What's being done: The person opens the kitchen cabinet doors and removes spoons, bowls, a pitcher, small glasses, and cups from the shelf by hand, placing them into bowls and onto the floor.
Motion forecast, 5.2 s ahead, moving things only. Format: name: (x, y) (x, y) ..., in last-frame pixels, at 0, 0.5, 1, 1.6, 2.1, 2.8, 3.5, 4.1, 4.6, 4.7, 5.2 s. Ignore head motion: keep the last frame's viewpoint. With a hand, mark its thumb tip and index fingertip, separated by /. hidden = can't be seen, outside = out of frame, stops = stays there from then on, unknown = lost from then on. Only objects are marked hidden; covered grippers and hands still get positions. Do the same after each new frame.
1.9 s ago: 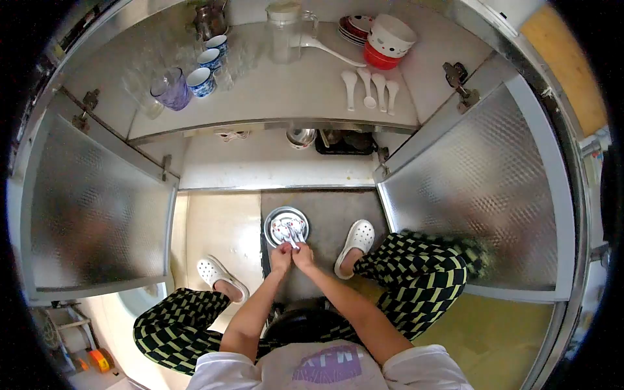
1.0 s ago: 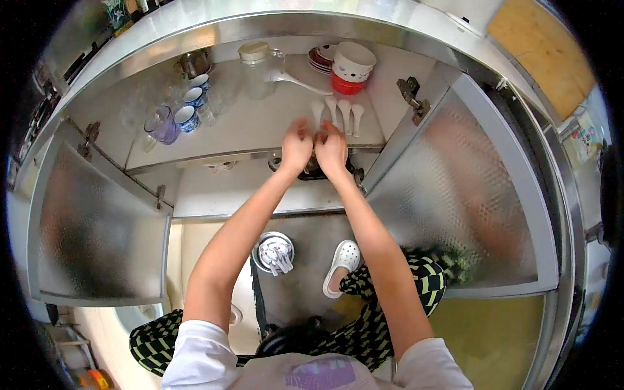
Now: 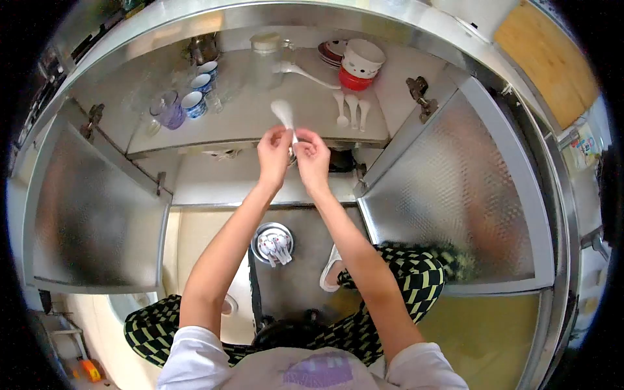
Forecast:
white ceramic spoon: (286, 118) (260, 231) (268, 244) (271, 247) hidden hidden hidden hidden hidden hidden hidden
white spoon: (341, 109) (341, 109) (341, 109) (341, 109) (341, 109) (341, 109) (331, 106) (267, 166) (272, 243) stops
left hand: (291, 134)/(290, 133) (263, 236)/(261, 236) (271, 254)/(272, 253) (272, 254)/(273, 256) (267, 243)/(270, 244) (330, 120)/(329, 112) (332, 119)/(337, 117) (277, 189)/(277, 184) (276, 252)/(277, 251) (273, 254)/(275, 253) (272, 257)/(271, 256)
right hand: (295, 144)/(298, 132) (267, 241)/(267, 234) (277, 256)/(276, 253) (277, 257)/(277, 253) (277, 241)/(279, 239) (345, 123)/(349, 113) (338, 124)/(341, 117) (282, 194)/(283, 187) (278, 252)/(280, 249) (276, 255)/(279, 251) (278, 257)/(279, 256)

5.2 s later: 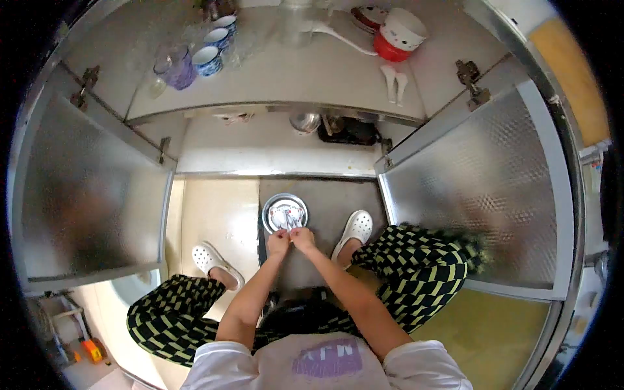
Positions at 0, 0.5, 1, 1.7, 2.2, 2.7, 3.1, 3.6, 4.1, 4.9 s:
pair of white ceramic spoons: (396, 83) (396, 83) (396, 83) (392, 77) (380, 75) (358, 78) (291, 132) (282, 220) stops
left hand: (285, 232)/(283, 231) (320, 164)/(321, 161) (382, 89)/(381, 82) (390, 84)/(389, 86) (375, 84)/(378, 87) (358, 83)/(361, 86) (295, 141)/(300, 139) (283, 219)/(285, 222) (284, 226)/(286, 230) (279, 218)/(280, 219)
right hand: (291, 232)/(292, 231) (334, 144)/(334, 140) (400, 92)/(406, 86) (393, 88)/(397, 84) (388, 89)/(392, 83) (372, 95)/(372, 86) (304, 154)/(305, 143) (285, 226)/(285, 220) (287, 230)/(285, 223) (285, 223)/(286, 219)

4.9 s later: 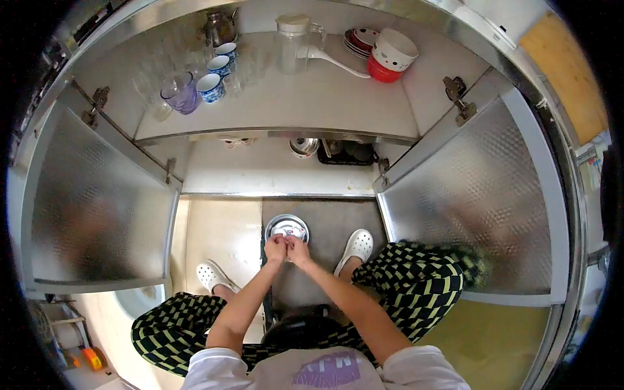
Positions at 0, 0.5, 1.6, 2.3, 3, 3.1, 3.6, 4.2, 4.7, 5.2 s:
white ceramic ladle: (333, 60) (333, 60) (333, 67) (354, 82) (293, 200) (291, 216) (296, 240) stops
left hand: (281, 238)/(282, 239) (320, 127)/(318, 119) (342, 89)/(339, 81) (346, 107)/(347, 107) (293, 207)/(297, 210) (292, 222)/(295, 224) (299, 243)/(299, 248) (297, 246)/(296, 247) (325, 153)/(326, 147) (374, 72)/(369, 67)
right hand: (286, 243)/(287, 238) (338, 120)/(338, 114) (357, 87)/(358, 85) (368, 109)/(370, 109) (324, 226)/(319, 229) (313, 236)/(309, 237) (304, 250)/(302, 250) (304, 256)/(305, 255) (348, 152)/(342, 159) (404, 78)/(407, 78)

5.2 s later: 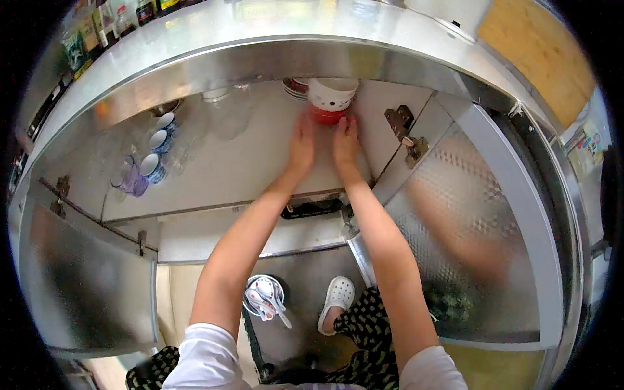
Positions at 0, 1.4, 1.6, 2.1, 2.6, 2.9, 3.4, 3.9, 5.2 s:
stack of red and white bowls: (331, 99) (307, 123) (293, 145) (217, 294) (246, 332) (255, 331) (258, 331) (254, 335) (253, 335)
left hand: (307, 121)/(304, 114) (267, 112)/(296, 123) (251, 136)/(281, 133) (188, 302)/(209, 280) (224, 334)/(237, 327) (234, 331)/(247, 325) (239, 325)/(251, 324) (234, 326)/(243, 328) (286, 100)/(290, 100)
right hand: (344, 119)/(350, 115) (348, 106)/(324, 107) (334, 132)/(314, 129) (245, 286)/(230, 280) (262, 320)/(252, 322) (271, 322)/(263, 321) (269, 320)/(261, 319) (265, 323)/(262, 327) (327, 95)/(324, 99)

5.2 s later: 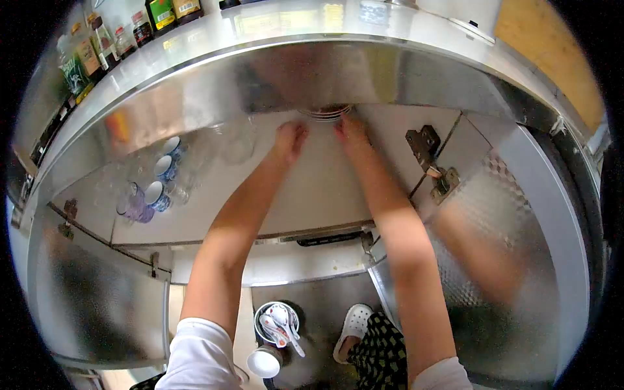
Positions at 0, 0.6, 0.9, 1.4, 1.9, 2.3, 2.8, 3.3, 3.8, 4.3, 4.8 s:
stack of patterned plates: (327, 112) (323, 122) (321, 127) (309, 171) (284, 205) (206, 297) (208, 325) (224, 331) (231, 337) stops
left hand: (296, 121)/(301, 121) (303, 117)/(306, 117) (285, 137)/(288, 141) (271, 150)/(277, 159) (240, 198)/(251, 207) (168, 298)/(180, 303) (191, 329)/(194, 330) (211, 336)/(215, 335) (218, 341)/(221, 340) (223, 341)/(226, 341) (220, 343)/(221, 341)
right hand: (341, 113)/(339, 117) (330, 109)/(341, 105) (331, 133)/(337, 132) (340, 178)/(335, 182) (327, 200)/(317, 208) (235, 288)/(235, 300) (213, 318)/(219, 319) (230, 323)/(233, 324) (235, 332)/(237, 334) (233, 335)/(240, 334) (241, 337)/(246, 337)

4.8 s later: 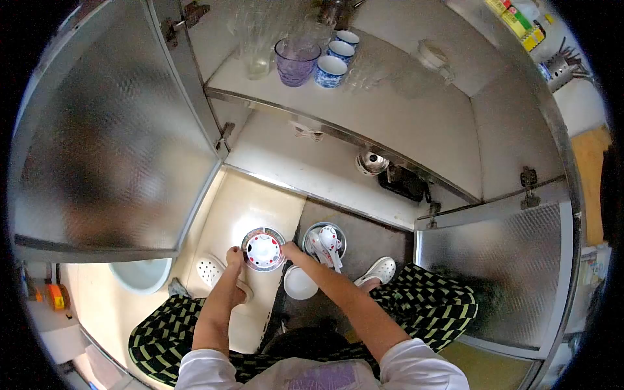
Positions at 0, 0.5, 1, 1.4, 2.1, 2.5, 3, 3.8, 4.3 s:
glass pitcher with white lid: (424, 68) (424, 68) (424, 68) (423, 71) (436, 126) (342, 212) (283, 220) (288, 225) (289, 224)
left hand: (241, 249)/(241, 248) (303, 184)/(305, 182) (422, 94)/(412, 78) (414, 74)/(402, 53) (428, 133)/(413, 106) (314, 208)/(314, 197) (265, 205)/(272, 211) (279, 222)/(281, 214) (277, 223)/(266, 216)
right hand: (274, 249)/(277, 250) (337, 195)/(330, 192) (450, 109)/(452, 102) (448, 83)/(459, 73) (468, 136)/(466, 130) (372, 219)/(373, 208) (302, 222)/(304, 216) (305, 230)/(306, 222) (309, 232)/(308, 220)

